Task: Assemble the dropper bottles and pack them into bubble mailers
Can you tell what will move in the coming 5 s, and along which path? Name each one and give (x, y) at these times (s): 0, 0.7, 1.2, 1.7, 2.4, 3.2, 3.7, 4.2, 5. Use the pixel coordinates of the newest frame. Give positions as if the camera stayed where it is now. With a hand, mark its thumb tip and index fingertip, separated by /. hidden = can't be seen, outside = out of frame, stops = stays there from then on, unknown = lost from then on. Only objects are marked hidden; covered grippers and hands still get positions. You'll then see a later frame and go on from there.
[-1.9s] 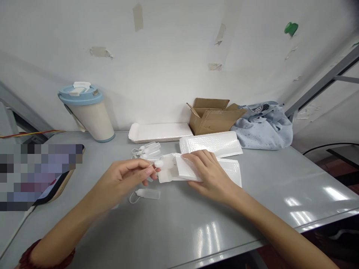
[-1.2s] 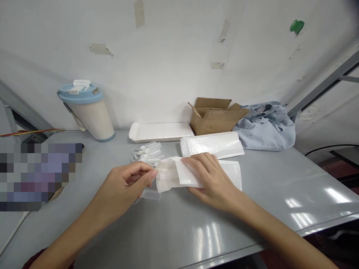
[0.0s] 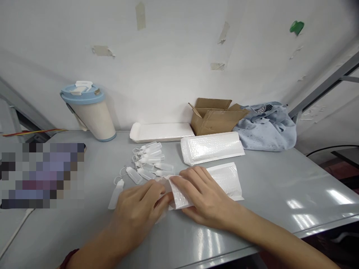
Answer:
white bubble mailer: (202, 188) (192, 202) (188, 185) (207, 184) (229, 174) (240, 167) stops
white bubble mailer: (163, 132) (163, 132) (163, 132) (163, 132) (163, 132) (165, 129) (164, 133) (170, 154) (200, 180)
left hand: (163, 191)/(158, 206) (169, 199)/(166, 204) (163, 170)/(165, 168) (165, 188)/(181, 183) (201, 180)/(203, 187) (166, 137)/(164, 134) (163, 140)/(167, 146) unknown
right hand: (184, 197)/(172, 180) (178, 215)/(167, 194) (185, 190)/(170, 178) (193, 186)/(184, 182) (200, 163)/(198, 166) (203, 156)/(197, 161) (200, 157)/(188, 148) (206, 157)/(196, 158) (186, 192)/(180, 179)

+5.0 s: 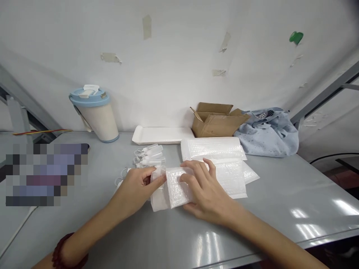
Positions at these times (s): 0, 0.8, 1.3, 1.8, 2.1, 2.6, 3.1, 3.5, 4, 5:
white bubble mailer: (199, 184) (202, 173) (202, 176) (203, 175) (203, 177) (201, 177) (202, 176) (202, 176) (202, 187) (204, 175)
translucent dropper bottle: hidden (151, 170) (168, 173) hidden hidden hidden hidden hidden hidden hidden
translucent dropper bottle: (117, 191) (117, 191) (117, 191) (117, 191) (117, 191) (116, 196) (98, 221) (154, 193) hidden hidden
left hand: (166, 176)/(153, 188) (147, 172)/(150, 165) (158, 167)/(159, 157) (158, 171)/(158, 169) (167, 184)/(175, 184) (121, 179)/(119, 176) (114, 199)/(121, 196) (142, 177)/(138, 176) (165, 186)/(176, 189) (139, 160)/(139, 162)
right hand: (185, 196)/(180, 182) (190, 179)/(188, 159) (190, 182)/(187, 161) (190, 180)/(189, 161) (190, 184)/(186, 163) (190, 182)/(186, 164) (190, 182)/(186, 163) (189, 183)/(184, 165) (185, 191)/(179, 175) (192, 180)/(188, 162)

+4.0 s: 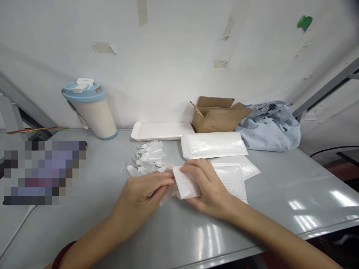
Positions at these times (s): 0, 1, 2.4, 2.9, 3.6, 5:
white bubble mailer: (205, 183) (206, 171) (202, 183) (192, 184) (191, 182) (196, 186)
left hand: (166, 183)/(178, 185) (139, 156)/(139, 159) unknown
right hand: (187, 188)/(181, 172) (193, 176)/(189, 158) (191, 192)/(179, 179) (188, 189)/(180, 163) (198, 182)/(182, 166) (187, 187)/(174, 174)

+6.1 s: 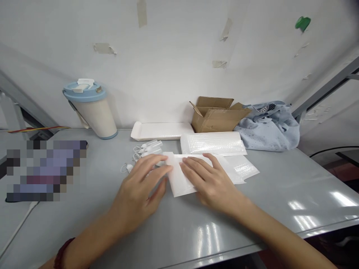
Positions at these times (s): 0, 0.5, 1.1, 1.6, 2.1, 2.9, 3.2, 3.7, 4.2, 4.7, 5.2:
white bubble mailer: (202, 173) (208, 164) (226, 167) (223, 167) (229, 169) (232, 165) stops
white bubble mailer: (163, 131) (163, 131) (163, 131) (163, 131) (165, 130) (162, 131) (174, 158) (194, 180) (201, 192) (209, 176) (209, 175)
left hand: (162, 177)/(172, 171) (175, 174)/(175, 185) (198, 167)/(200, 174) (165, 134)/(160, 134) (164, 137)/(162, 135) (156, 137)/(161, 142) (148, 157)/(148, 152) (168, 179)/(170, 175) (175, 185)/(165, 199) (154, 164)/(155, 163) (144, 152)/(145, 154)
right hand: (196, 176)/(181, 167) (208, 160)/(201, 164) (214, 152)/(209, 157) (199, 154)/(200, 153) (188, 179)/(198, 181) (196, 161)/(191, 154) (197, 165)/(191, 172) (184, 196)/(182, 179) (188, 206)/(179, 188) (194, 180)/(188, 167) (190, 177)/(189, 156)

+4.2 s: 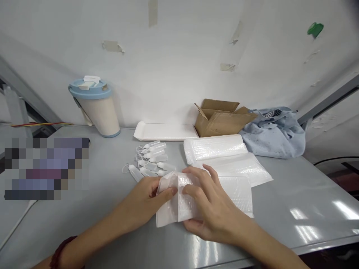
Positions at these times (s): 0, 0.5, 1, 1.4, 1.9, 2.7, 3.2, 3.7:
white bubble mailer: (205, 198) (214, 183) (215, 182) (213, 184) (216, 181) (214, 183) (210, 191) (210, 193)
translucent dropper bottle: hidden (155, 156) (159, 154) (172, 169) hidden hidden hidden hidden
translucent dropper bottle: (169, 179) (169, 179) (169, 179) (169, 179) (169, 179) (171, 171) hidden hidden
left hand: (178, 189)/(167, 203) (156, 166)/(157, 164) (147, 153)/(149, 155) (159, 169)/(163, 170) (159, 173)/(166, 170) (162, 176)/(162, 172) (169, 184)/(178, 182) (169, 185)/(176, 191)
right hand: (191, 212)/(182, 193) (198, 185)/(192, 171) (193, 181)/(194, 160) (192, 184)/(191, 161) (196, 179)/(197, 158) (193, 182)/(194, 161) (189, 194)/(184, 174) (190, 196)/(182, 176)

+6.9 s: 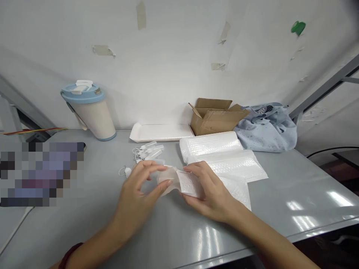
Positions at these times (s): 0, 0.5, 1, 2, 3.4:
white bubble mailer: (204, 187) (201, 192) (202, 198) (195, 205) (192, 183)
left hand: (168, 178)/(166, 172) (170, 187)/(176, 179) (171, 194)/(179, 187) (174, 197)/(167, 200) (169, 178)/(169, 206)
right hand: (185, 191)/(182, 170) (188, 201)/(184, 178) (186, 209)/(181, 186) (188, 213)/(171, 185) (189, 186)/(174, 176)

